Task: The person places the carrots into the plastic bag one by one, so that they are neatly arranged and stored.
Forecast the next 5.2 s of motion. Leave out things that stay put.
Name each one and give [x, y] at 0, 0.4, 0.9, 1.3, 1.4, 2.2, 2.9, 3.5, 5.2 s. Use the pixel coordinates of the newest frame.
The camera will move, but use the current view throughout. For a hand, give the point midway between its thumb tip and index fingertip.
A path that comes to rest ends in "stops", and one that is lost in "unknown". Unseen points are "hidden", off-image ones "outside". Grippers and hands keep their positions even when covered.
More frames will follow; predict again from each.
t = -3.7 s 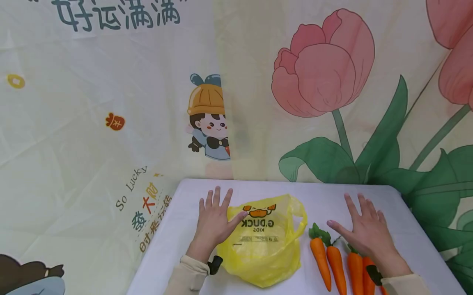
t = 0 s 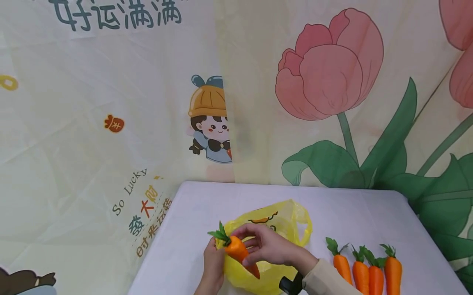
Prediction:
orange toy carrot: [239, 252] [242, 241] [246, 252] [248, 249] [247, 251] [244, 247] stops
right hand: [225, 245] [229, 231] [233, 246] [236, 242] [235, 241] [237, 242] [240, 247] [295, 255] unknown

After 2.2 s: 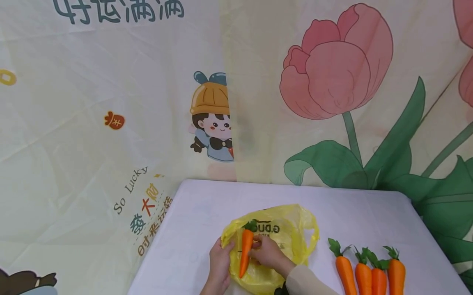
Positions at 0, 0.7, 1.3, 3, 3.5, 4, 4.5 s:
orange toy carrot: [344, 271] [344, 271] [344, 271] hidden hidden [252, 269] [248, 238]
right hand: [238, 242] [242, 248] [298, 257] unknown

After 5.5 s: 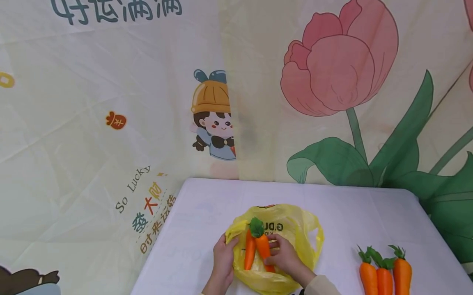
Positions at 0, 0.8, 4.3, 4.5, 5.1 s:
orange toy carrot: [368, 277] [368, 277] [306, 285] [294, 271] [263, 235]
right hand: [252, 247] [251, 239] [293, 280] [281, 262] [252, 224]

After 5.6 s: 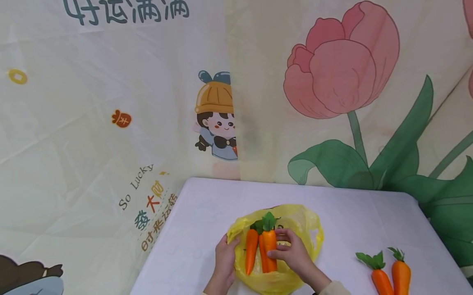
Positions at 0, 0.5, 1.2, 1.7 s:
right hand: [258, 239] [264, 244] [264, 244] [272, 241]

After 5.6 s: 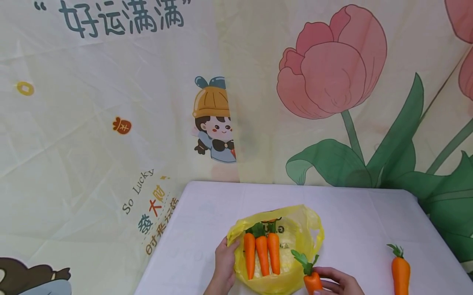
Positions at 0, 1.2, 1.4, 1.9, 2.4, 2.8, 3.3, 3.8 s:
orange toy carrot: hidden [272, 240] [272, 237] [279, 244] [285, 248] [288, 248] [286, 250] [282, 249]

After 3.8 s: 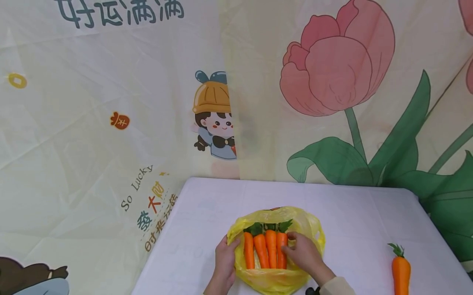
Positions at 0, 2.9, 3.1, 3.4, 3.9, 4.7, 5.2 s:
orange toy carrot: [401, 274] [375, 271] [364, 268] [353, 266] [319, 253] [283, 230] [285, 242]
right hand: [271, 238] [359, 275] [351, 270] [338, 264] [305, 245] [272, 222] [272, 233]

